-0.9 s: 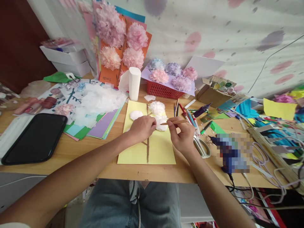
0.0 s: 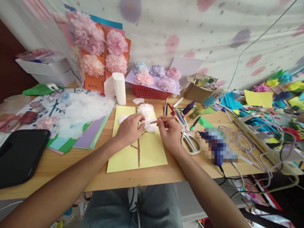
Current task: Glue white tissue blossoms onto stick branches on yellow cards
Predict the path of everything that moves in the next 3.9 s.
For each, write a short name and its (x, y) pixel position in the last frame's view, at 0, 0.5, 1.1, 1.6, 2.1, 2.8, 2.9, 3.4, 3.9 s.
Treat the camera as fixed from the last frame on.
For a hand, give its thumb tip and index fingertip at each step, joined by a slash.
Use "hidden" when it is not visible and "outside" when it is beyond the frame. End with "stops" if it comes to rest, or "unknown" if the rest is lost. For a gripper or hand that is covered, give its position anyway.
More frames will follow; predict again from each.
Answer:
wooden pencil: (163, 120) (164, 118) (162, 120) (169, 117) (161, 145) (135, 173) (134, 173) (125, 182) (163, 112)
yellow card with branches and white blossoms: (138, 136) (138, 136) (138, 136) (138, 136) (138, 137) (128, 139) (128, 138) (126, 139) (125, 140)
left hand: (143, 123)/(144, 123) (148, 125)/(150, 126) (146, 124)/(147, 124) (146, 126)/(147, 127) (142, 122)/(142, 119) (120, 158)/(121, 144) (119, 157)/(121, 144) (116, 151)/(116, 138) (94, 158)/(86, 144)
right hand: (159, 120)/(157, 124) (161, 117)/(159, 122) (158, 119)/(155, 125) (166, 116)/(164, 120) (163, 146)/(155, 139) (138, 182)/(131, 161) (136, 183)/(130, 162) (123, 192)/(119, 170) (162, 120)/(156, 118)

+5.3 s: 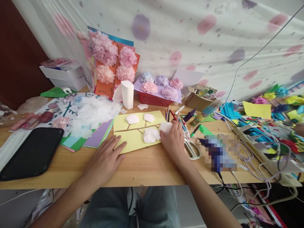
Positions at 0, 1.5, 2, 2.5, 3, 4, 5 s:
wooden pencil: (178, 120) (156, 154) stops
blue hot glue gun: (215, 152) (215, 152) (215, 152) (215, 152) (216, 152) (167, 149) (159, 141)
left hand: (123, 153)/(125, 144) (146, 133)/(146, 132) (142, 131)/(145, 132) (139, 124)/(137, 129) (132, 127)/(131, 130) (132, 129)/(134, 131) (131, 127)/(130, 133)
right hand: (163, 131)/(169, 122) (157, 154)/(154, 157) (156, 155)/(154, 157) (227, 175)/(234, 178) (206, 156)/(210, 163) (162, 156)/(161, 156) (157, 148)/(163, 157)

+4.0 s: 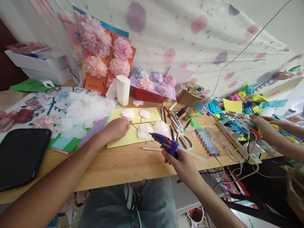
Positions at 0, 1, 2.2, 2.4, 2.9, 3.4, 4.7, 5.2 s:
blue hot glue gun: (167, 142) (160, 136) (158, 135) (158, 133) (157, 134) (157, 133) (160, 136) (159, 135)
right hand: (163, 149)/(161, 150) (157, 142)/(163, 151) (155, 141)/(159, 148) (155, 140)/(161, 148) (154, 140)/(161, 148) (154, 140)/(162, 148) (156, 142)/(160, 151) (156, 142)/(163, 151)

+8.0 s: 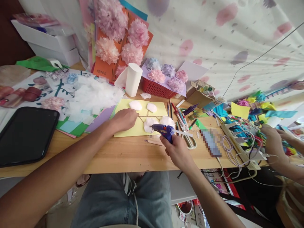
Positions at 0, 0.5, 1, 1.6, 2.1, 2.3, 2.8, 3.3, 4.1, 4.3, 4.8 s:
blue hot glue gun: (165, 130) (169, 133) (174, 133) (187, 135) (225, 142) (217, 144) (258, 153) (232, 148) (209, 143) stops
left hand: (135, 117)/(135, 122) (135, 116)/(134, 122) (134, 117)/(133, 123) (135, 117)/(133, 122) (135, 116)/(136, 119) (135, 116)/(136, 118) (135, 116)/(137, 118) (136, 116)/(137, 118) (136, 117)/(137, 120) (135, 116)/(137, 118) (104, 97)/(99, 104)
right hand: (162, 135)/(167, 145) (165, 138)/(170, 149) (168, 138)/(174, 150) (182, 140)/(180, 142) (216, 145)/(215, 146) (210, 146)/(209, 147) (239, 154)/(237, 154) unknown

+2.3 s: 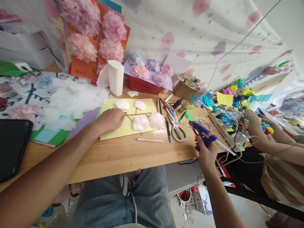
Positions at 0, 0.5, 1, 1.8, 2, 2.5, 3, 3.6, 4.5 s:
blue hot glue gun: (204, 132) (236, 137) (215, 135) (197, 133) stops
small white tissue piece: hidden hidden hidden hidden hidden hidden (71, 122) (70, 121) (146, 128)
left hand: (123, 116)/(125, 117) (123, 115)/(125, 117) (123, 115)/(125, 117) (123, 116)/(125, 119) (122, 115)/(125, 118) (83, 98)/(79, 107) (72, 111)/(75, 115) (75, 108)/(77, 112) (151, 123)/(148, 132)
right hand: (198, 135)/(198, 136) (221, 140)/(220, 140) unknown

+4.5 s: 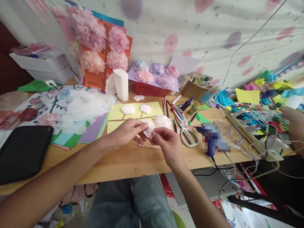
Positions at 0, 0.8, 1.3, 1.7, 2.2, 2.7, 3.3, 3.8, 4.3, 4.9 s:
small white tissue piece: (149, 132) (146, 135) (146, 138) (146, 140) (148, 138) (148, 133) (148, 137) (148, 131) (146, 131) (140, 122)
left hand: (153, 127)/(151, 136) (147, 132)/(147, 133) (150, 136)/(147, 135) (149, 138)/(149, 135) (150, 136)/(151, 135) (149, 137)/(150, 129) (150, 143)/(151, 129) (151, 136)/(151, 134) (148, 130)/(147, 133) (138, 123)/(140, 123)
right hand: (150, 132)/(151, 133) (151, 137)/(148, 136) (153, 140)/(151, 139) (147, 140)/(149, 141) (149, 137)/(153, 137) (155, 136)/(154, 135) (150, 137)/(149, 139) (151, 133)/(150, 133) (155, 140)/(152, 136) (160, 150)/(155, 153)

